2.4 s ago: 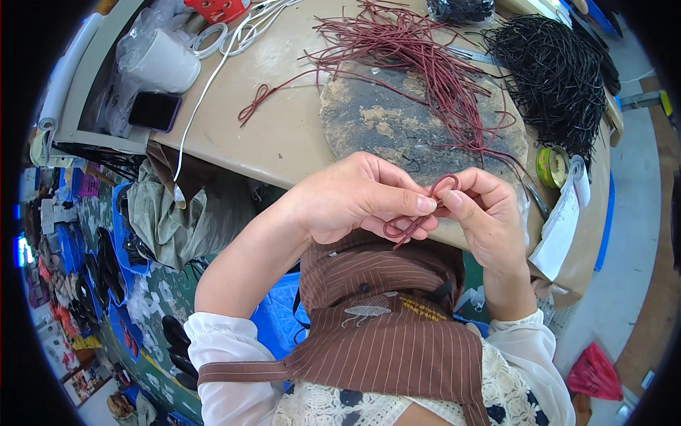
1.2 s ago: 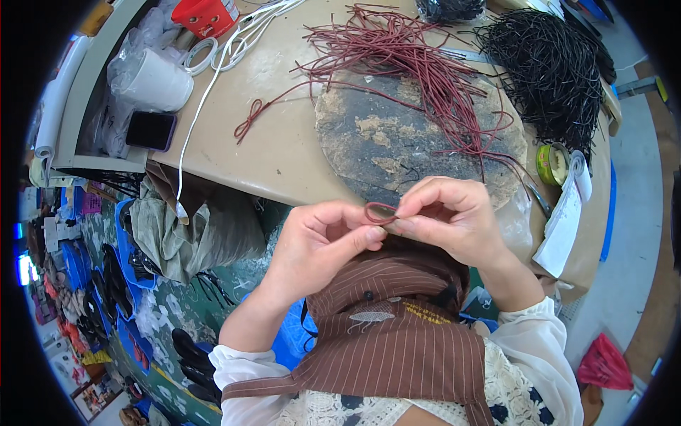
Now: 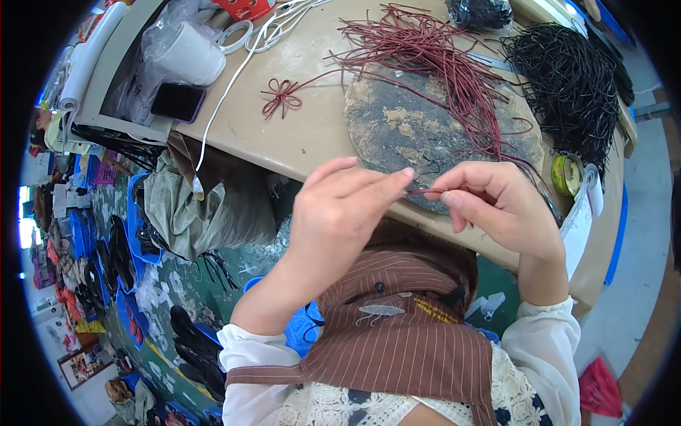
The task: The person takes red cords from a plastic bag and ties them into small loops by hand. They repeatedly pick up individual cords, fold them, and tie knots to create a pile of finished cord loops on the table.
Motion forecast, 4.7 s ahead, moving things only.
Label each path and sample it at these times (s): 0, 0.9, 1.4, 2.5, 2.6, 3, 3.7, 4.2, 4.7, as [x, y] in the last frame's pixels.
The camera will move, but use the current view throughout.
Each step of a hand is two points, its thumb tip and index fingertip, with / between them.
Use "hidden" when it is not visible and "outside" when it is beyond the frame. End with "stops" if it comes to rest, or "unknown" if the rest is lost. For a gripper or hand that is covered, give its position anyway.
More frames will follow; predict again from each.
red cord: [424, 192] [423, 158] [421, 169] [430, 198] [426, 202] [423, 213] [406, 186] stops
left hand: [394, 210]/[409, 177] [401, 169]/[411, 170] [418, 168]/[428, 173] [422, 208]/[434, 191] [421, 217]/[425, 180] [421, 234]/[369, 128] [400, 188]/[410, 179] [398, 186]/[414, 188] [388, 171]/[409, 172]
right hand: [452, 204]/[439, 204] [431, 166]/[418, 165] [433, 148]/[431, 135] [449, 208]/[447, 196] [464, 205]/[462, 196] [443, 213]/[443, 204] [413, 206]/[424, 205] [415, 213]/[439, 203] [414, 200]/[430, 180]

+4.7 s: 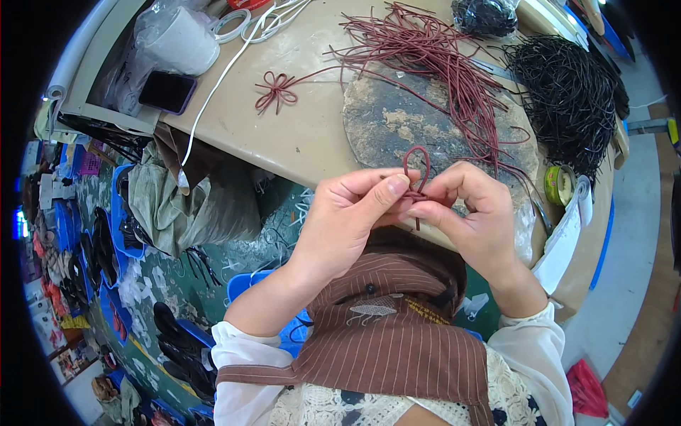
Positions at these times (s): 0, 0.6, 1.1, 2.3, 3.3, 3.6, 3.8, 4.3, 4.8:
red cord: [414, 194] [410, 196] [430, 203] [428, 188] [289, 91] stops
red cord: hidden hidden hidden hidden [447, 89] [447, 196] [449, 199] [423, 175] [413, 208]
left hand: [391, 176]/[410, 177] [381, 174]/[393, 172] [421, 202]/[429, 202] [413, 183]/[416, 183] [397, 127]/[414, 102] [420, 183]/[436, 168] [423, 182]/[431, 176] [419, 174]/[428, 174] [408, 198]/[418, 201]
right hand: [415, 207]/[433, 187] [429, 210]/[423, 198] [453, 171]/[439, 162] [449, 184]/[449, 167] [441, 98]/[448, 96] [469, 204]/[461, 218] [456, 177]/[437, 178] [434, 160]/[437, 128] [453, 226]/[452, 216]

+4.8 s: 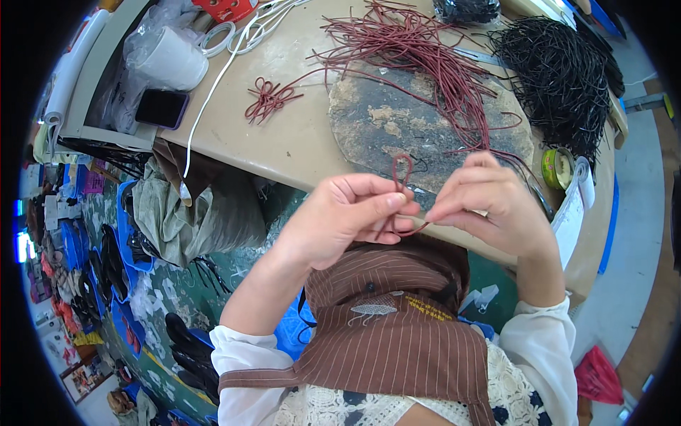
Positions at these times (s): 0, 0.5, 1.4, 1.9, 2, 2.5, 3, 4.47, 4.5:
red cord: [401, 202] [422, 201] [396, 183] [396, 182] [399, 184] [400, 178] [397, 179] [428, 192] [427, 193]
left hand: [396, 192]/[407, 195] [409, 220]/[411, 175] [391, 183]/[399, 173] [387, 178]/[405, 186] [387, 178]/[408, 189] [382, 162]/[396, 164] [377, 158]/[384, 161] [431, 187]/[434, 194] [429, 188]/[432, 195]
right hand: [443, 217]/[441, 208] [476, 184]/[477, 171] [404, 201]/[416, 198] [402, 205]/[422, 193] [398, 208]/[422, 190] [410, 190]/[419, 181] [418, 190]/[408, 189] [463, 180]/[446, 178] [459, 180]/[443, 177]

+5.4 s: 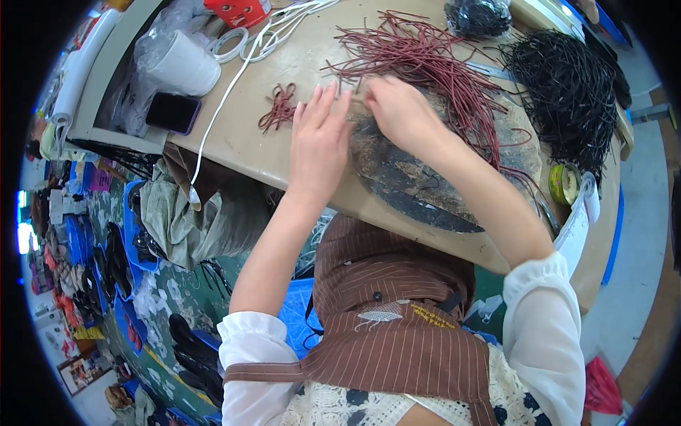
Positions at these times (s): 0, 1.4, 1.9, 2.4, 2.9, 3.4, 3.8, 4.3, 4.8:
red cord: [360, 94] [409, 192] [419, 220] [454, 236] [426, 207] [405, 201] [409, 208] stops
left hand: [349, 122]/[353, 101] [405, 178]/[416, 180] [413, 209]/[425, 216] [435, 251]/[414, 171] [416, 221]/[421, 180] [395, 195]/[408, 196] [396, 197]/[416, 206] [395, 186]/[411, 187] [388, 185]/[401, 190]
right hand: [371, 102]/[379, 97] [409, 178]/[399, 168] [443, 221]/[437, 207] [476, 204]/[473, 195] [454, 253]/[436, 227] [412, 217]/[425, 218] [413, 220]/[434, 211] [420, 210]/[426, 202] [425, 217]/[415, 211]

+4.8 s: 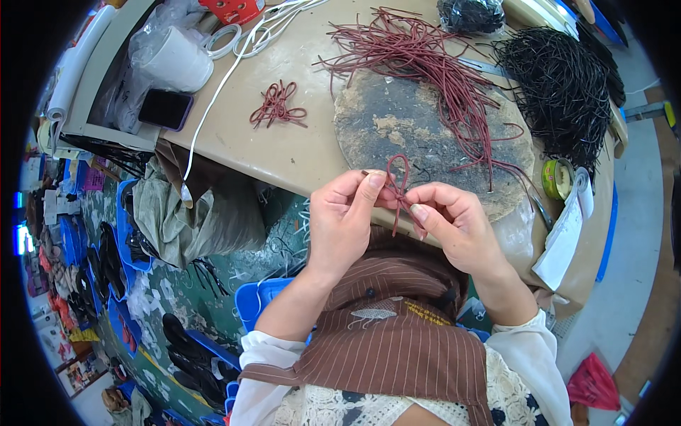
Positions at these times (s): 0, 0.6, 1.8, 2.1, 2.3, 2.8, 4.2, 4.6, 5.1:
red cord: [400, 195] [436, 229] [433, 211] [427, 213] [427, 217] [417, 203] [275, 96] hidden hidden
bunch of loose red cords: [426, 61] [426, 61] [426, 61] [426, 61] [426, 61] [426, 61] [420, 98] [442, 127] [431, 137]
left hand: [379, 177]/[393, 182] [430, 220]/[434, 226] [429, 204]/[428, 211] [424, 207]/[423, 213] [423, 213]/[421, 217] [409, 195]/[412, 201] [340, 162]/[342, 129] [405, 177]/[409, 151] [385, 108]/[393, 72]
right hand: [417, 209]/[407, 204] [454, 195]/[444, 191] [486, 199]/[448, 192] [446, 205]/[436, 199] [449, 208]/[438, 204] [456, 193]/[432, 180] [441, 138]/[438, 111] [474, 91]/[475, 83] [422, 78]/[419, 71]

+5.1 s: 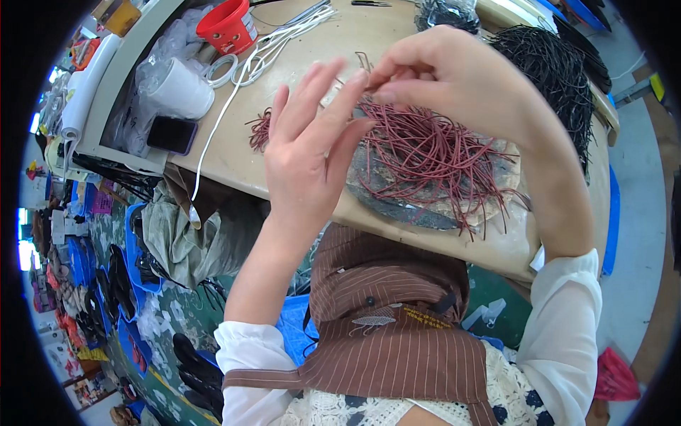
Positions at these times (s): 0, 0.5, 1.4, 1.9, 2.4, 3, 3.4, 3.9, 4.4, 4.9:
red cord: [368, 94] [428, 206] [391, 168] [387, 180] [382, 142] [390, 194] [391, 193] [377, 203] [407, 218] [418, 204]
left hand: [361, 122]/[364, 91] [386, 174]/[395, 156] [380, 142]/[390, 132] [381, 153]/[395, 148] [356, 159]/[360, 149] [382, 167]/[394, 161] [389, 169]/[400, 166] [364, 171]/[378, 166] [400, 207]/[412, 210] [411, 196]/[425, 194]
right hand: [390, 93]/[390, 87] [439, 157]/[427, 168] [398, 115]/[391, 97] [397, 127]/[386, 109] [406, 153]/[396, 144] [401, 139]/[389, 120] [392, 146]/[385, 130] [410, 226]/[403, 216] [425, 218]/[423, 206] [430, 193]/[430, 185]

